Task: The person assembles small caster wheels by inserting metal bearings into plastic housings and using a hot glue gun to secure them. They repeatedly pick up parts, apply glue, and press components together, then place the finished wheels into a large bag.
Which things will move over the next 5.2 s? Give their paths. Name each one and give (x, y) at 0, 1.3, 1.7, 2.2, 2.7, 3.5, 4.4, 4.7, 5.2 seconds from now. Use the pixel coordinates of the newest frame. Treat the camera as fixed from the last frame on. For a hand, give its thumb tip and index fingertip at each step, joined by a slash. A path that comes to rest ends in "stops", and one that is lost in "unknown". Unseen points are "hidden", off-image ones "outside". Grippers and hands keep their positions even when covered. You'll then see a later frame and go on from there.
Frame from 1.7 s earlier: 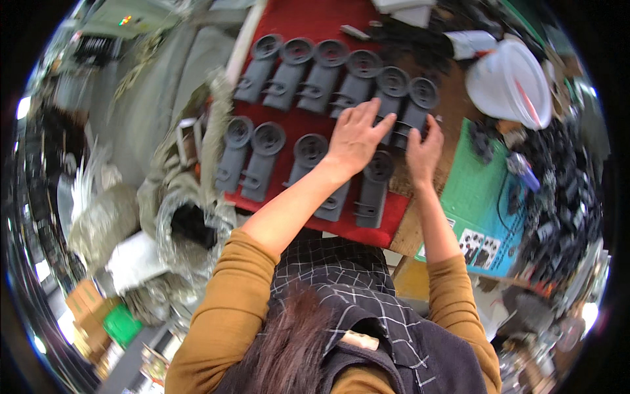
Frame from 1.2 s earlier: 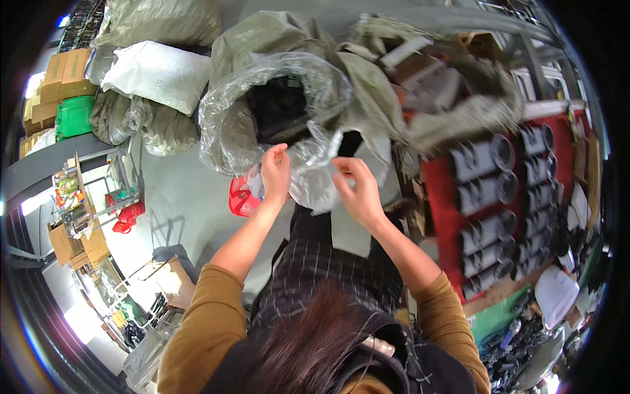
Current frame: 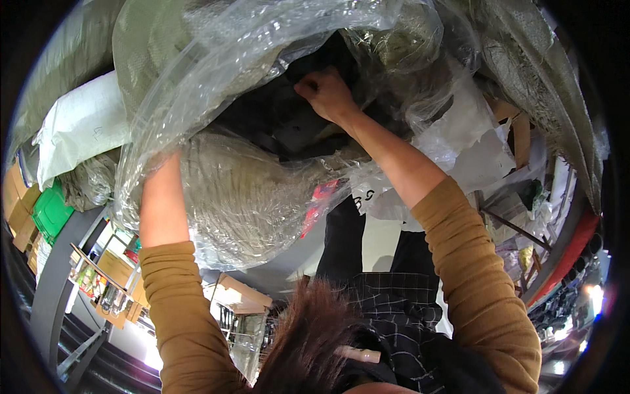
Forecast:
bunch of grey plastic housings: hidden (277, 110) (295, 126) (536, 307) (563, 293) hidden hidden hidden hidden
grey plastic wheel housing: hidden hidden hidden hidden hidden (572, 295) (574, 282) stops
grey plastic wheel housing: hidden hidden hidden hidden hidden (578, 266) (583, 266) (593, 245) (594, 246)
right hand: (293, 90)/(305, 78) (260, 43)/(283, 39) (317, 98)/(312, 91) (487, 376)/(520, 317) (554, 309)/(557, 294) (559, 298)/(559, 287) (575, 267)/(579, 272) (583, 257)/(584, 250) (576, 261)/(586, 261)

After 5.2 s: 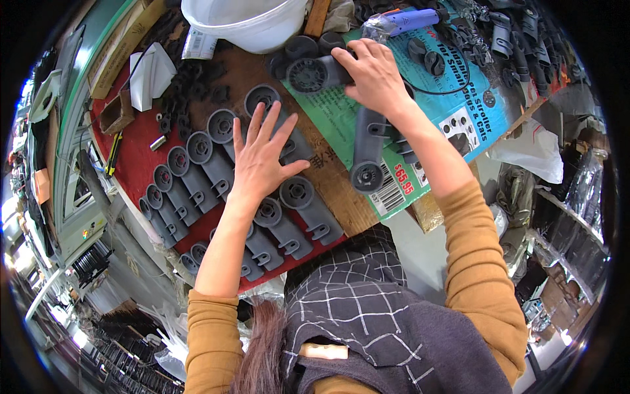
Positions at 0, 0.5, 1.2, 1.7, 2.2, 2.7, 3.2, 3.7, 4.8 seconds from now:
grey plastic wheel housing: (325, 73) (350, 40) (295, 102) stops
grey plastic wheel housing: (369, 148) (369, 148) (372, 147) (347, 190) (338, 197) stops
grey plastic wheel housing: (406, 146) (406, 146) (406, 146) (406, 146) (331, 87) (329, 60) (314, 67) (324, 76) hidden
purple hot glue gun: (404, 22) (404, 22) (404, 22) (404, 22) (404, 22) (436, 12) (453, 9) stops
left hand: (299, 163)/(290, 119) (294, 167)/(282, 124) (303, 171)/(288, 125) (340, 199)/(363, 184) (320, 175)/(333, 159) (337, 142)/(341, 111) (331, 126)/(335, 107) (325, 232)/(312, 214) (269, 294)/(258, 293)
right hand: (348, 80)/(336, 49) (364, 43)/(374, 37) (356, 161)/(380, 127) (369, 203)/(376, 166) (327, 108)/(339, 71) (372, 19)/(350, 8) (359, 41)/(347, 33) (352, 86)/(345, 65) (269, 290)/(268, 276)

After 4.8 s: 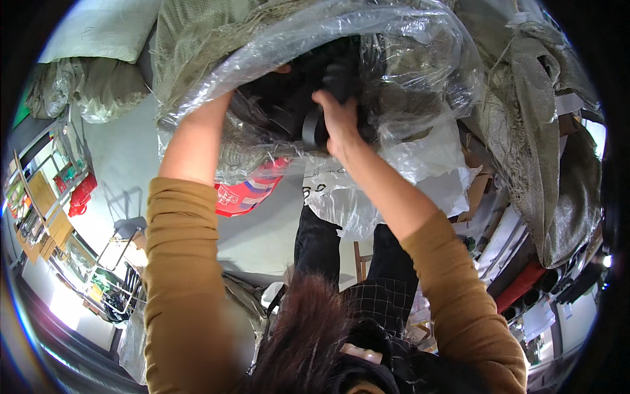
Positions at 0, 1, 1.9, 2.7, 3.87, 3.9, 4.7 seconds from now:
bunch of grey plastic housings: (310, 98) (309, 81) (327, 170) (465, 346) hidden hidden hidden
grey plastic wheel housing: hidden hidden hidden hidden (475, 336) (475, 336) (474, 348)
grey plastic wheel housing: hidden hidden hidden hidden (479, 324) (479, 324) (503, 320)
left hand: (292, 78)/(280, 38) (289, 43)/(282, 46) (262, 209)/(278, 188) (472, 346)/(467, 336) (476, 342)/(481, 334) (473, 343)/(481, 335) (486, 355)/(497, 343)
right hand: (312, 90)/(334, 89) (342, 56)/(334, 56) (391, 231)/(341, 186) (459, 358)/(461, 343) (465, 331)/(463, 321) (465, 331)/(463, 321) (502, 317)/(495, 317)

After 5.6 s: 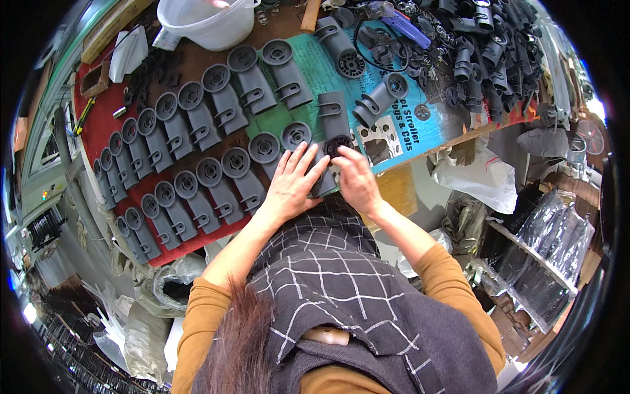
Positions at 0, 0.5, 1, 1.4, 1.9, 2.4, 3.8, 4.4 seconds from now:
grey plastic wheel housing: (336, 124) (371, 127) (334, 152) (334, 151) (334, 151) (334, 151) (334, 151) hidden
grey plastic wheel housing: (380, 99) (380, 99) (380, 99) (380, 99) (359, 133) (358, 124) (358, 124) hidden
grey plastic wheel housing: (340, 47) (340, 47) (340, 47) (340, 47) (340, 47) (341, 43) (318, 73) hidden
left hand: (318, 201)/(327, 156) (305, 184)/(300, 156) (290, 178)/(287, 150) (308, 196)/(310, 157) (311, 191)/(306, 160) (314, 82)/(302, 60) (323, 102)/(321, 56) (231, 268)/(225, 266)
right hand: (339, 168)/(337, 150) (343, 148)/(377, 117) (351, 166)/(344, 159) (365, 126)/(379, 110) (355, 162)/(356, 135) (338, 61)/(354, 34) (347, 61)/(346, 40) (245, 125)/(230, 117)

